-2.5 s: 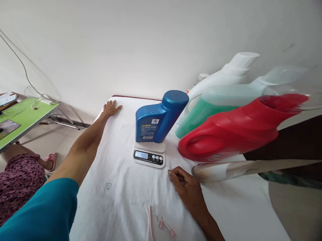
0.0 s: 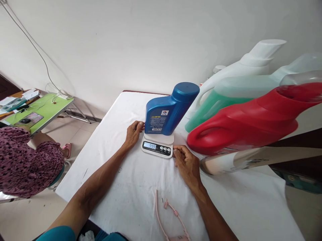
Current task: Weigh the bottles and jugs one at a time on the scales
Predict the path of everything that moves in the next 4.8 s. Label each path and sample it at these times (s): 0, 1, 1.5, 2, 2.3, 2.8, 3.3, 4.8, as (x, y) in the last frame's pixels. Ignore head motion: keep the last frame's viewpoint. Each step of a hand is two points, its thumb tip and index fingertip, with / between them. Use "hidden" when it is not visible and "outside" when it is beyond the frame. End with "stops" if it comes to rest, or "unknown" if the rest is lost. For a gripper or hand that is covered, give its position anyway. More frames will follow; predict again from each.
blue plastic oil bottle: (167, 113) (154, 98) (133, 82) (130, 81) stops
white detergent jug: (232, 72) (232, 72) (232, 72) (232, 72) (232, 72) (234, 67) (174, 80) (168, 101)
left hand: (142, 121)/(144, 125) (153, 103)/(147, 97) (134, 84)/(128, 82) (134, 81)/(119, 76) (203, 86)/(193, 83) (226, 78)/(212, 85) (170, 75)/(151, 88) (135, 118)/(134, 129)

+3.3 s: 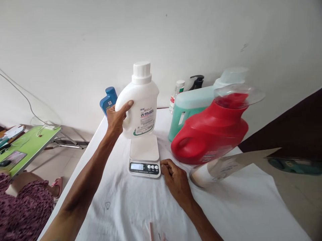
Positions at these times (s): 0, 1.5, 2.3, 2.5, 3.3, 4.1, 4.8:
white detergent jug: (138, 104) (139, 122) (139, 122) (139, 122) (139, 122) (138, 126) (108, 115)
left hand: (133, 101)/(122, 113) (116, 141)/(118, 153) (120, 141)/(120, 152) (120, 140)/(120, 152) (121, 141)/(120, 153) (128, 127)/(124, 129) (103, 111)/(101, 117)

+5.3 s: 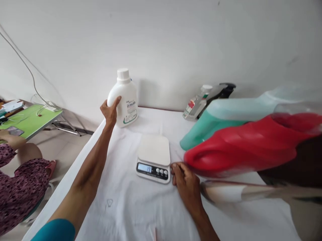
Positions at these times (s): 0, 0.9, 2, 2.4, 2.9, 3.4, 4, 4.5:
translucent jug of green liquid: (226, 117) (226, 117) (174, 99) (162, 130) (160, 130) (157, 132) stops
left hand: (120, 97)/(116, 105) (219, 133)/(212, 123) (171, 81)/(153, 96) (154, 122)/(138, 128) (150, 120)/(137, 129) (117, 138)/(125, 145) (128, 142)/(127, 150) (128, 142)/(127, 150)
right hand: (175, 165)/(172, 173) (176, 166)/(173, 175) (176, 165)/(172, 172) (175, 167)/(172, 172) (175, 166)/(171, 169) (172, 170)/(167, 166) stops

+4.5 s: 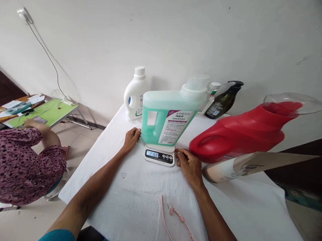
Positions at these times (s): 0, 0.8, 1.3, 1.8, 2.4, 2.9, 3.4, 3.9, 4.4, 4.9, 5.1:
translucent jug of green liquid: (169, 117) (169, 117) (173, 118) (141, 112) (129, 111) (131, 109) stops
small clear bottle with white cap: (210, 96) (210, 96) (210, 96) (210, 96) (210, 96) (210, 96) (210, 96) (206, 99) (180, 103) (166, 125) (166, 126)
left hand: (141, 128)/(139, 136) (136, 122)/(138, 127) (168, 110)/(157, 112) (134, 103)/(128, 106) (122, 101)/(119, 107) (124, 98)/(113, 98) (212, 96)/(203, 84) (214, 94)/(208, 91) (191, 94)/(184, 92) (176, 121)/(170, 117) (175, 124)/(170, 119)

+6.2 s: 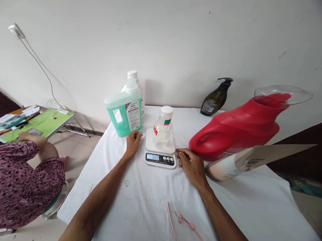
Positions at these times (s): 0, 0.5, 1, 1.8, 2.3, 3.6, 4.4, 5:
small clear bottle with white cap: (163, 127) (163, 127) (163, 127) (163, 127) (163, 110) (151, 92) stops
red detergent jug: (236, 129) (236, 129) (236, 129) (236, 129) (236, 129) (236, 129) (235, 127) (179, 108)
left hand: (141, 132)/(141, 137) (142, 133)/(142, 138) (142, 133)/(142, 138) (163, 132)/(149, 115) (173, 120)/(161, 111) (229, 93)/(210, 92) (242, 118)/(213, 128) (180, 100)/(162, 113)
right hand: (180, 152)/(175, 151) (179, 152)/(175, 152) (180, 152)/(175, 152) (181, 153)/(175, 152) (183, 152)/(175, 152) (185, 152)/(176, 153) (184, 152)/(180, 157) (182, 152)/(175, 153)

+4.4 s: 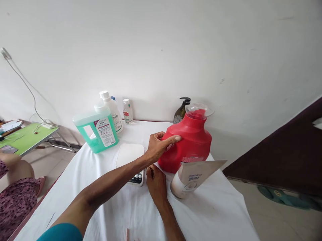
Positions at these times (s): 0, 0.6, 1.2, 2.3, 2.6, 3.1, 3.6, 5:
red detergent jug: (185, 143) (137, 126) (126, 134) (129, 133) (129, 133) (129, 133) (129, 133) (128, 136)
left hand: (181, 136)/(166, 144) (126, 121)/(119, 131) (112, 131)/(108, 140) (110, 146)/(110, 154) (110, 146)/(109, 153) (110, 145)/(109, 153) (111, 145)/(110, 152) (120, 130)/(111, 138)

